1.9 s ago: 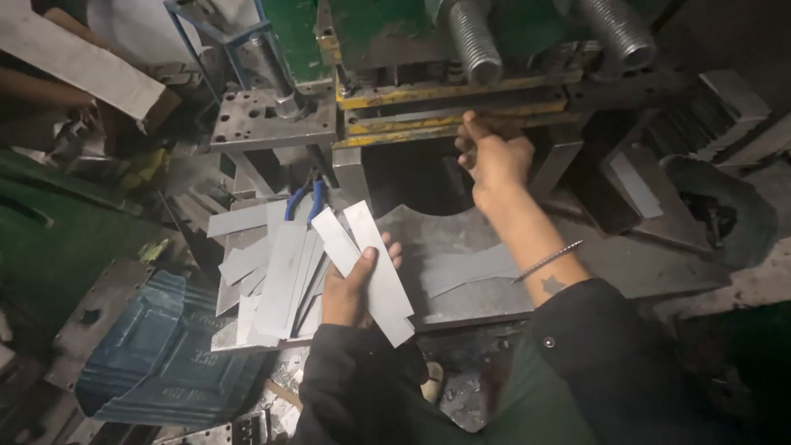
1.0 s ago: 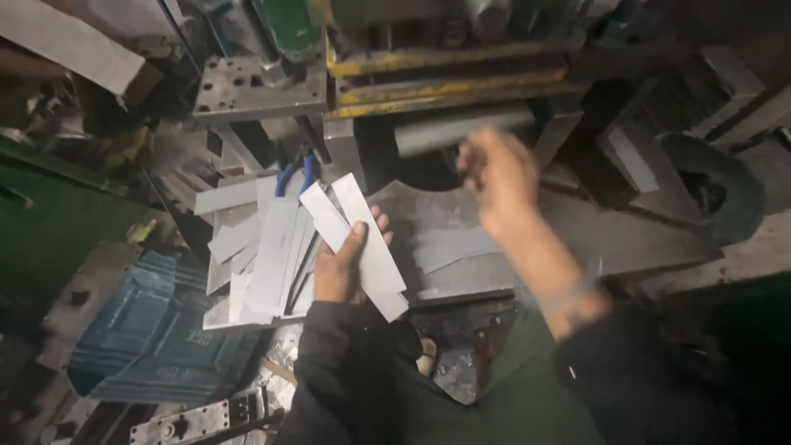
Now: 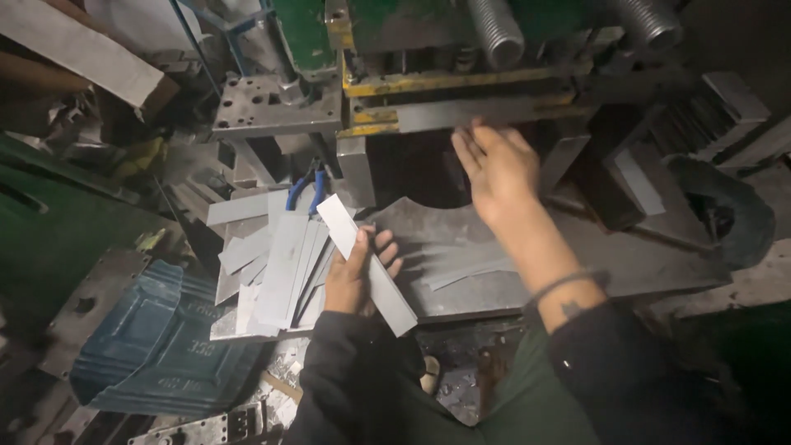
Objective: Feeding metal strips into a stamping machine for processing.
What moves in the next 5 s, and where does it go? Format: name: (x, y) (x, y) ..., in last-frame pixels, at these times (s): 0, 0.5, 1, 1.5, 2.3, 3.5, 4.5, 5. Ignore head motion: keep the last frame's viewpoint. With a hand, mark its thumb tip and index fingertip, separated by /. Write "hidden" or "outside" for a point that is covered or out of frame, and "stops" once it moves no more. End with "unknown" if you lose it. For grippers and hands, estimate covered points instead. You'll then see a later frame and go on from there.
metal strip: (465, 114) (452, 105) (462, 104) (466, 165) (473, 259) hidden hidden hidden
metal strip: hidden hidden hidden hidden (396, 264) (455, 104) (471, 208) (479, 256)
left hand: (360, 234)/(370, 232) (361, 235)/(371, 234) (362, 247)/(368, 230) (375, 246)/(374, 222) (380, 247)/(373, 231) (373, 240)/(369, 224) (375, 249)/(372, 225) (384, 246)/(375, 233)
right hand: (480, 129)/(486, 127) (465, 112)/(466, 113) (475, 109)/(479, 111) (475, 108)/(476, 109) (472, 260)/(473, 268) (464, 107)/(468, 108) (480, 105)/(478, 107) (485, 258)/(483, 261)

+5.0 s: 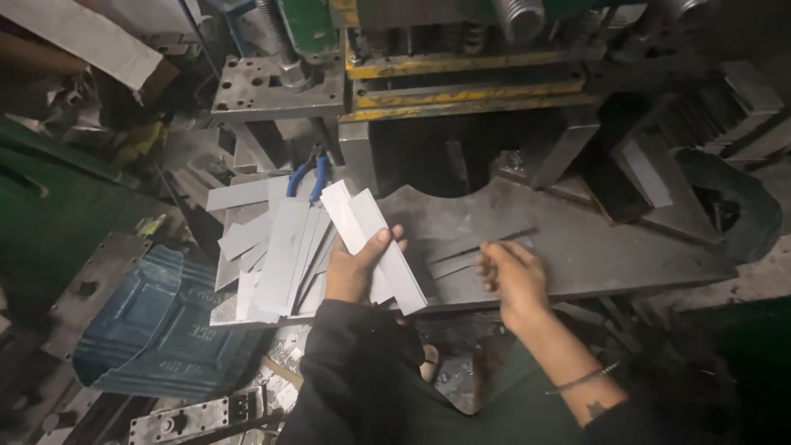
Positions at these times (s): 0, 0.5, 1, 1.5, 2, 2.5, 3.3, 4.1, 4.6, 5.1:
metal strip: hidden (410, 248) (451, 135) (457, 89) (468, 86) (473, 152) (481, 245) hidden hidden hidden
metal strip: hidden hidden hidden hidden hidden hidden (399, 255) (470, 101) (468, 93) (466, 92)
right hand: (488, 248)/(486, 250) (414, 246)/(413, 249) (475, 138)/(475, 133) (463, 94)/(467, 95) (481, 87)/(484, 98) (483, 92)/(485, 98) (485, 249)/(486, 252) (491, 115)/(499, 115) (485, 100)/(490, 100) (484, 92)/(489, 94)

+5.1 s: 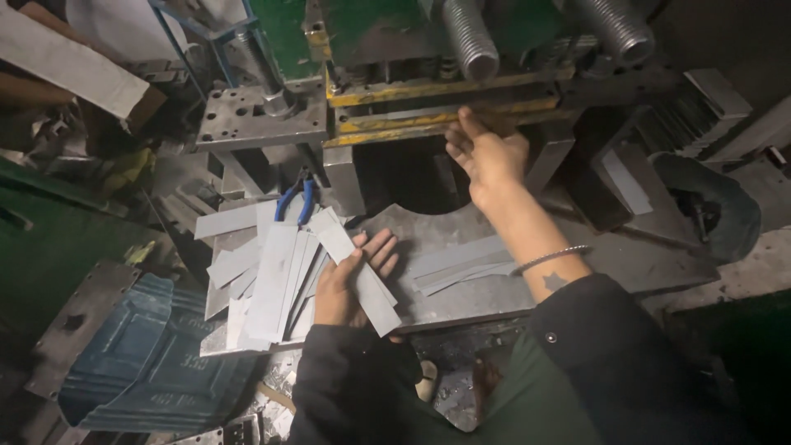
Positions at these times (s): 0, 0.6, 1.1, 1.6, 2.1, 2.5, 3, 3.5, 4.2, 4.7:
metal strip: (445, 112) (450, 108) (447, 114) (461, 254) hidden hidden hidden hidden hidden hidden
stack of stamped metal strips: (462, 266) (462, 266) (462, 266) (462, 266) (450, 264) (448, 274) (446, 272) stops
right hand: (462, 113)/(467, 114) (467, 110)/(472, 117) (474, 118)/(471, 118) (481, 261)/(483, 270) (458, 292)/(449, 261) (438, 300)/(432, 263) (476, 296)/(460, 257) (497, 285)/(482, 259) (436, 297)/(426, 268) (482, 287)/(465, 247)

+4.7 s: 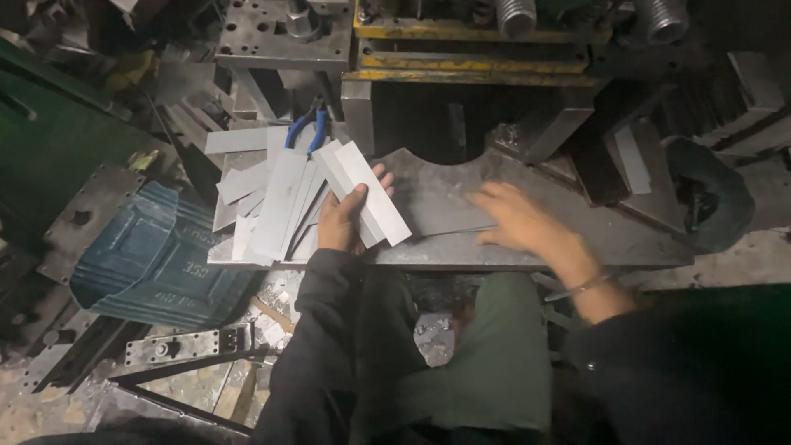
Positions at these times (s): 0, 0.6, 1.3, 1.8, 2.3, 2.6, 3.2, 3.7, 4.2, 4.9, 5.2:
bunch of metal strips: (361, 194) (358, 194) (360, 193) (409, 208) (386, 208) (394, 226) (356, 196) (374, 190) (363, 187) stops
stack of stamped metal strips: (455, 216) (455, 221) (452, 218) (472, 222) (461, 223) (463, 226) (437, 225) (473, 208) stops
metal strip: hidden hidden hidden hidden hidden hidden hidden (401, 198) (463, 56) (469, 56) (472, 57)
left hand: (363, 188)/(362, 166) (361, 189)/(356, 168) (358, 187)/(357, 165) (422, 238)/(404, 211) (398, 221)/(390, 211) (403, 222)/(401, 221) (351, 191)/(363, 165) (392, 194)/(392, 188) (376, 182)/(380, 167) (363, 187)/(373, 165) (369, 187)/(372, 165)
right hand: (482, 239)/(473, 199) (437, 244)/(444, 201) (462, 206)/(484, 186) (521, 220)/(525, 207) (520, 235)/(514, 209) (488, 226)/(491, 193) (439, 223)/(436, 199) (408, 199)/(410, 195) (481, 68)/(485, 63) (486, 70)/(489, 68) (487, 65)/(490, 67)

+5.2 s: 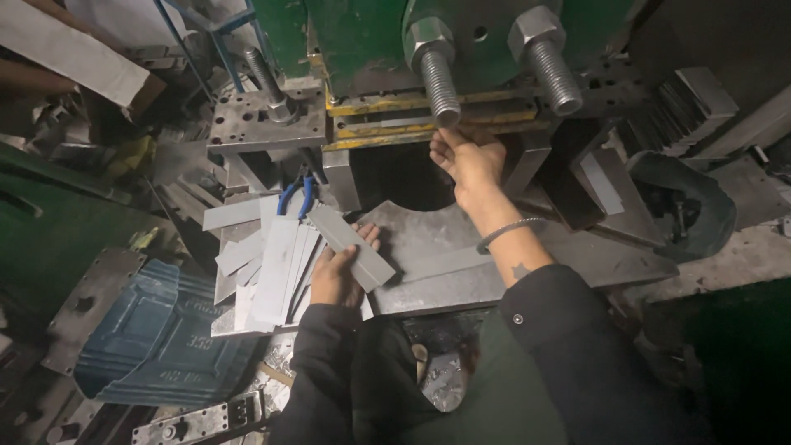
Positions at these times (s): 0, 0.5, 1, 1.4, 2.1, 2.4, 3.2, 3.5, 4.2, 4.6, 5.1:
metal strip: (429, 121) (438, 193) (445, 258) hidden hidden hidden hidden hidden hidden hidden hidden
metal strip: hidden hidden (363, 233) (387, 240) (421, 122) (425, 121) (426, 120) (426, 120) (424, 121) (455, 259) hidden
left hand: (353, 248)/(355, 226) (354, 246)/(356, 228) (357, 244)/(354, 234) (367, 249)/(372, 241) (356, 242)/(358, 228) (356, 244)/(358, 227) (356, 243)/(356, 228) (355, 244)/(356, 228) (355, 246)/(357, 229) (342, 243)/(347, 224) (371, 249)/(377, 244)
right hand: (443, 126)/(447, 127) (447, 123)/(452, 119) (458, 268)/(458, 270) (400, 247)/(399, 247) (427, 126)/(430, 126) (436, 124)/(440, 126) (451, 143)/(452, 127) (442, 128)/(446, 122) (445, 122)/(446, 121) (455, 259)/(457, 259) (401, 239)/(402, 236)

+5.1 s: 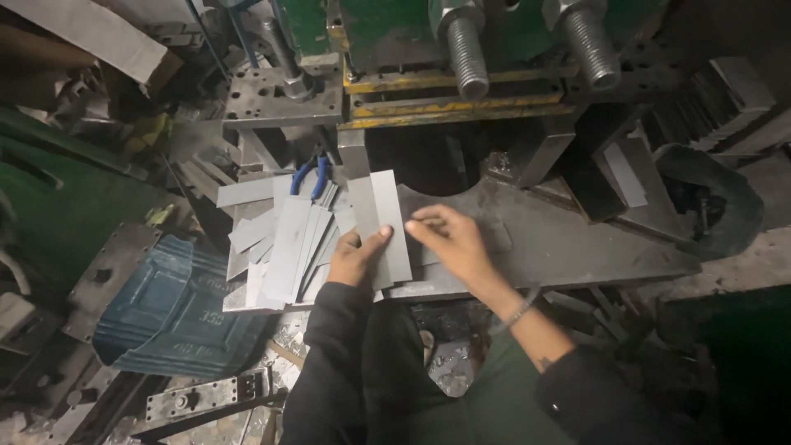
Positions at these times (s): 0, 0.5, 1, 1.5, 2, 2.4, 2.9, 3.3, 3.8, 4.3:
metal strip: (392, 225) (455, 109) (446, 99) (459, 100) (466, 96) (444, 174) (433, 181) (441, 167) (446, 100) (447, 100)
left hand: (385, 231)/(391, 226) (380, 225)/(383, 208) (376, 221)/(378, 205) (365, 218)/(376, 208) (361, 217)/(375, 203) (363, 220)/(373, 203) stops
right hand: (416, 221)/(417, 218) (467, 121)/(474, 120) (468, 111)/(471, 107) (472, 90)/(469, 97) (474, 109)/(477, 113) (449, 193)/(451, 193) (443, 190)/(423, 162) (439, 185)/(436, 179) (467, 121)/(468, 107) (461, 103)/(463, 102)

